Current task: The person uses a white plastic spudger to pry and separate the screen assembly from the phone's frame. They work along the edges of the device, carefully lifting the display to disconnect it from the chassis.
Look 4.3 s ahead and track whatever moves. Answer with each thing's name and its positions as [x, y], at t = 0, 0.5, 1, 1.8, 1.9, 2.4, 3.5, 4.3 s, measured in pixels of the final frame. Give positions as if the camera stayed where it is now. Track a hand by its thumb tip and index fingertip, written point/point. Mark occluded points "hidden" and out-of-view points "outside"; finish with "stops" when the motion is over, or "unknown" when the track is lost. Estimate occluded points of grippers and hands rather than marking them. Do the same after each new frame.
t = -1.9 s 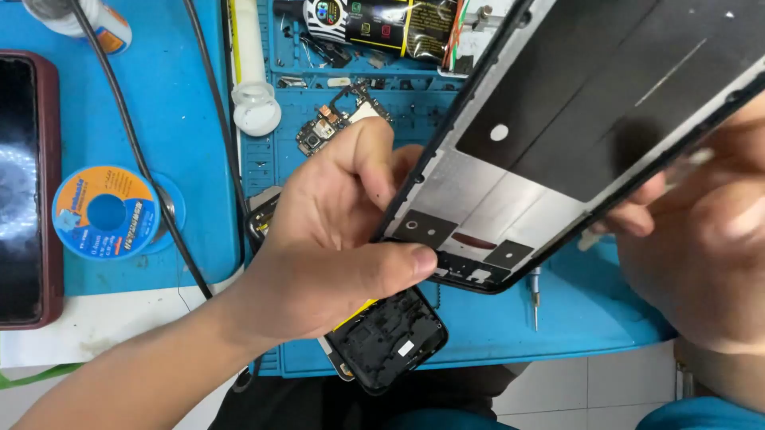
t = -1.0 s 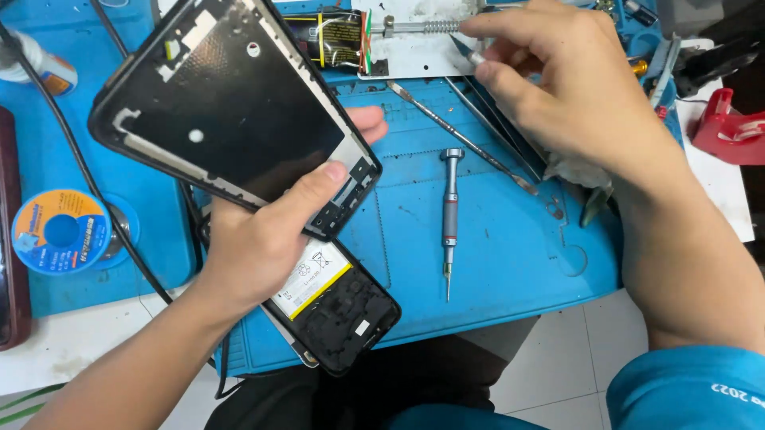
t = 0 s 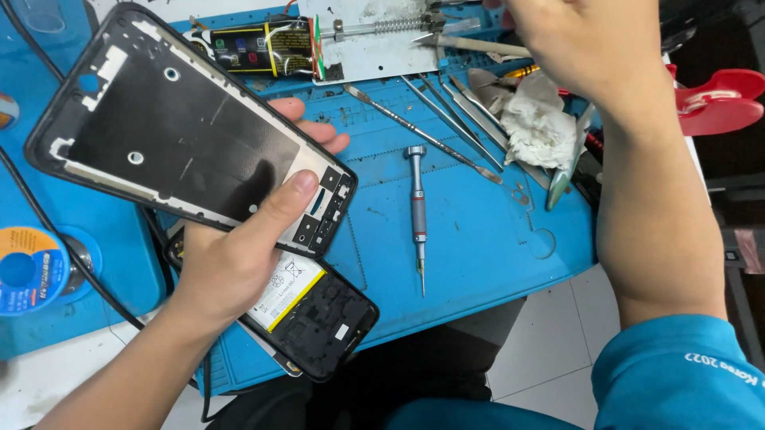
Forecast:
black phone frame with silver inner plate: [191, 134] [213, 148] [168, 145] [197, 157] [213, 162] [223, 164] [266, 163] [277, 160]
white-handled pry blade: [478, 45] [506, 56] [460, 53] [326, 44] [356, 70] [383, 94] [361, 208] [366, 212]
left hand: [311, 176]/[300, 112] [315, 183]/[311, 119] [272, 166]/[252, 96] [294, 177]/[284, 125] [306, 185]/[302, 137] [319, 198]/[316, 167] [345, 223]/[343, 194] [335, 216]/[349, 198]

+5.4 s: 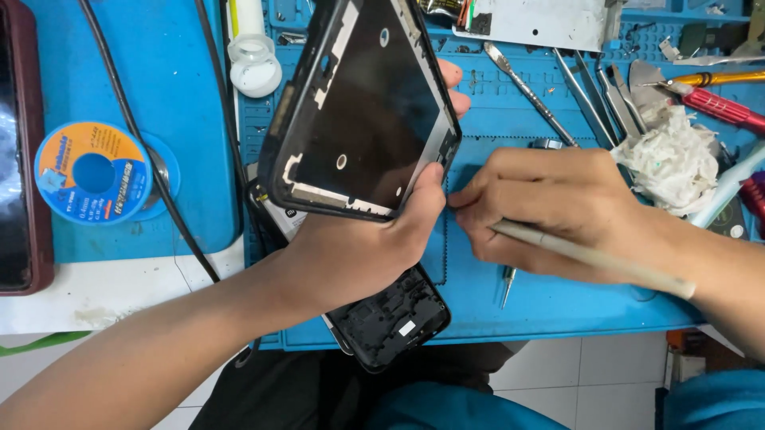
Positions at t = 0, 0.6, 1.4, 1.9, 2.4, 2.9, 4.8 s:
black phone frame with silver inner plate: [365, 107] [369, 108] [364, 108] [363, 106] [367, 107] [363, 97] [334, 103]
white-handled pry blade: [574, 250] [602, 180] [577, 241] [577, 241] [556, 284] [570, 241] hidden
left hand: [421, 192]/[443, 170] [400, 178]/[435, 166] [418, 198]/[440, 170] [415, 191]/[440, 171] [417, 185]/[432, 163] [434, 193]/[438, 155] [437, 173]/[426, 200]
right hand: [466, 232]/[483, 230] [489, 187]/[499, 175] [466, 237]/[479, 238] [462, 241]/[480, 239] [450, 259]/[466, 259] [466, 222]/[477, 216] unknown

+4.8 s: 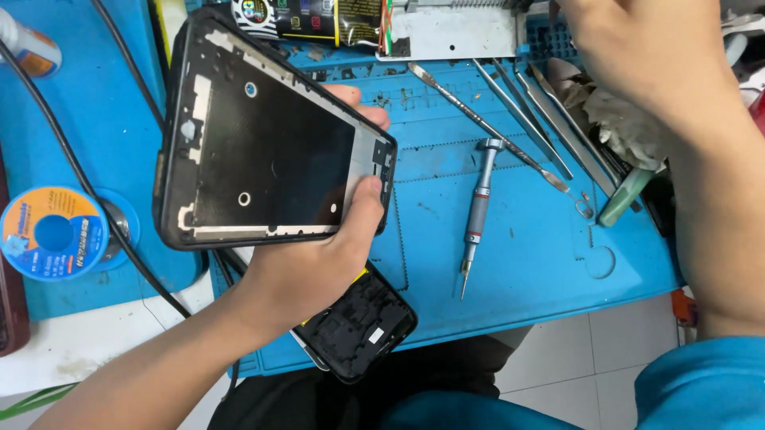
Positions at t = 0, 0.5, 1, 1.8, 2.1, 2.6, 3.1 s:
black phone frame with silver inner plate: [277, 143] [268, 139] [274, 154] [278, 138] [261, 138] [239, 128] [245, 126]
pale green toothbrush: [626, 195] [626, 195] [626, 195] [684, 133] [717, 130] [481, 267] [556, 180]
left hand: [380, 191]/[377, 216] [369, 174]/[365, 167] [380, 177]/[372, 137] [386, 177]/[363, 102] [357, 173]/[354, 105] [320, 149]/[334, 81] [326, 151]/[342, 90]

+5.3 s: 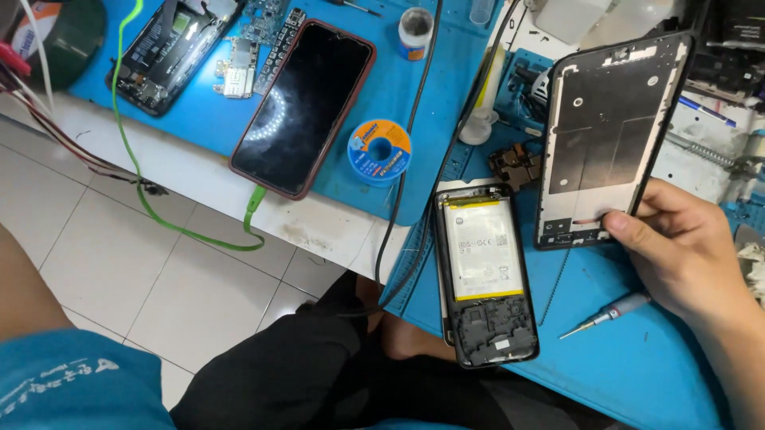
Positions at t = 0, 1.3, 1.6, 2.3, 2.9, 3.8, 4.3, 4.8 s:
black phone frame with silver inner plate: [610, 141] [569, 160] [568, 156] [562, 148] [566, 155] [608, 134] [633, 142] [664, 158]
right hand: [607, 220]/[591, 196] [593, 230]/[579, 209] [597, 231]/[583, 203] [598, 221]/[581, 196] [597, 226]/[581, 198] [645, 212]/[627, 193] [727, 201]/[694, 176] outside

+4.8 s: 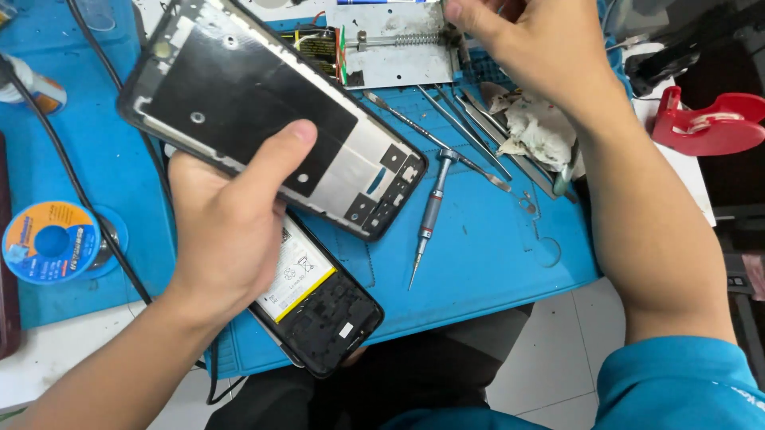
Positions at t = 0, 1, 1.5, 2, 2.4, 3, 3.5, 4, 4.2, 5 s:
black phone frame with silver inner plate: [273, 113] [302, 161] [308, 169] [316, 172] [318, 174] [345, 160] [337, 163] [333, 167] [324, 166] [346, 152]
white-handled pry blade: [458, 26] [443, 51] [497, 132] [508, 143] [501, 141] [509, 153] [510, 157] [496, 162] [495, 157] [510, 146]
left hand: [305, 128]/[281, 88] [327, 156]/[348, 120] [337, 182]/[353, 135] [381, 224]/[363, 144] [399, 242]/[377, 133] [368, 219]/[375, 161] [357, 217]/[344, 119] [363, 213]/[339, 126] [354, 202]/[334, 124] [359, 191]/[340, 198]
right hand: [458, 6]/[486, 9] [442, 56]/[435, 41] [403, 146]/[408, 127] [405, 143]/[413, 129] [396, 134]/[397, 111] [402, 128]/[394, 112] [405, 131]/[402, 115] [392, 148]/[390, 132] [387, 138]/[386, 126] [399, 119]/[397, 103]

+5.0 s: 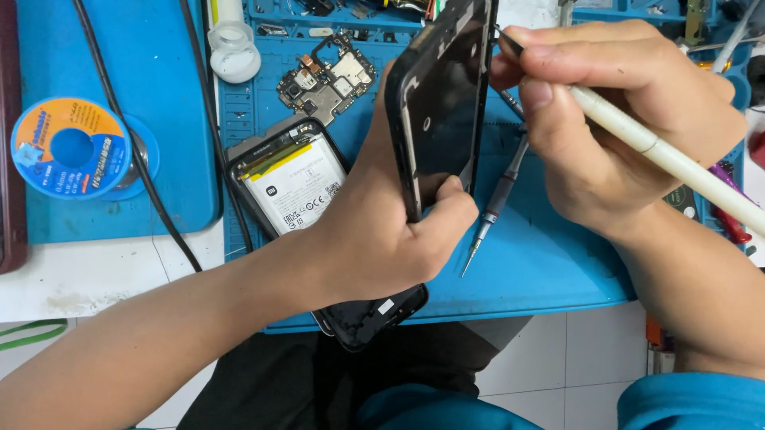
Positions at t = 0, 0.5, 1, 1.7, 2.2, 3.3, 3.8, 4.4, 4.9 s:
black phone frame with silver inner plate: [445, 110] [450, 110] [454, 114] [450, 110] [440, 113] [563, 155] [541, 147] [566, 158] [573, 160]
white-handled pry blade: [643, 141] [652, 124] [691, 115] [678, 127] [706, 117] [698, 141] [708, 125] [702, 143] [701, 128]
left hand: [449, 160]/[421, 164] [455, 186]/[465, 87] [466, 196]/[458, 75] [452, 191]/[459, 134] [466, 187]/[500, 120] [597, 327]/[547, 40] [596, 310]/[535, 32] [591, 323]/[549, 42] [592, 323]/[551, 48]
right hand: [536, 80]/[537, 58] [547, 70]/[545, 51] [574, 56]/[572, 34] [559, 77]/[549, 55] [615, 55]/[594, 1] [567, 68]/[636, 49] [606, 62]/[636, 48] [566, 103]/[646, 52] [559, 93]/[620, 52]

